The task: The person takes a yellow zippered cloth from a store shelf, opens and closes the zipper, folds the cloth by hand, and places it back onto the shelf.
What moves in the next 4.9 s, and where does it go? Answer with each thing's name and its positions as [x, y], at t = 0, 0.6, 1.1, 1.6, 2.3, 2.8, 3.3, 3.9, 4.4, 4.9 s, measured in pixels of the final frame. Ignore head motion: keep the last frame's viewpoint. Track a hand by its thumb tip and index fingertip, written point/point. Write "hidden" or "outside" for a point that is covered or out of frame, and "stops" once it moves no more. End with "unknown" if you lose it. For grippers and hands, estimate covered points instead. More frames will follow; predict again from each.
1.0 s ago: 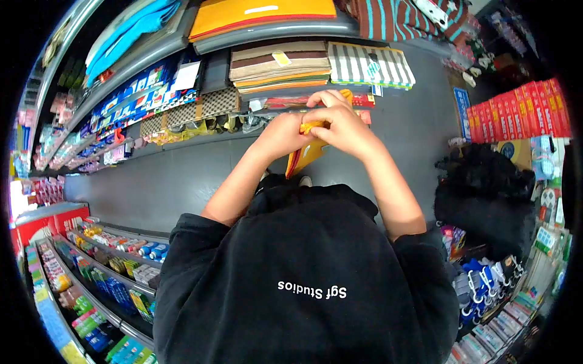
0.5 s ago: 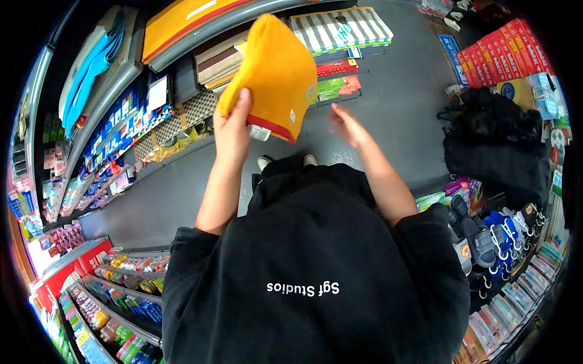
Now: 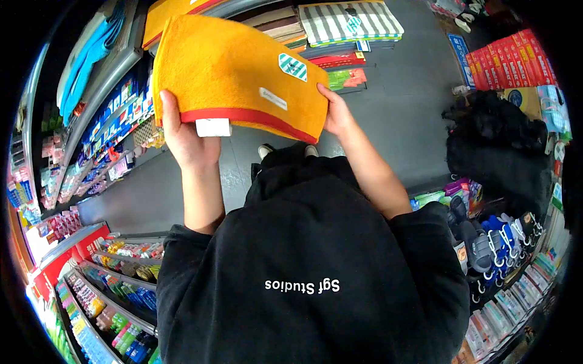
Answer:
yellow cloth with red trim: [241, 77] [299, 100] [270, 65] outside outside outside outside stops
left hand: [160, 95]/[180, 70] [204, 124]/[234, 114] [189, 86]/[192, 79] outside [147, 14]/[148, 11] outside outside outside outside outside
right hand: [321, 83]/[304, 84] [368, 55]/[365, 38] [352, 10]/[348, 3] outside outside outside outside outside outside outside

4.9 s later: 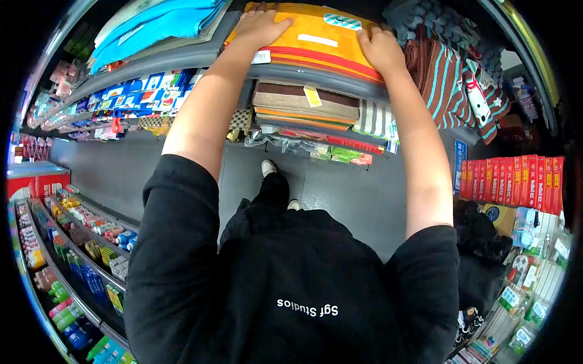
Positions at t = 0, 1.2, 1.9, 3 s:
left hand: [290, 21]/[275, 8] [289, 20]/[272, 14] [282, 18]/[267, 17] [226, 38]/[234, 31]
right hand: [361, 32]/[371, 27] [385, 49]/[391, 40] [386, 50]/[389, 46] [377, 69]/[378, 60]

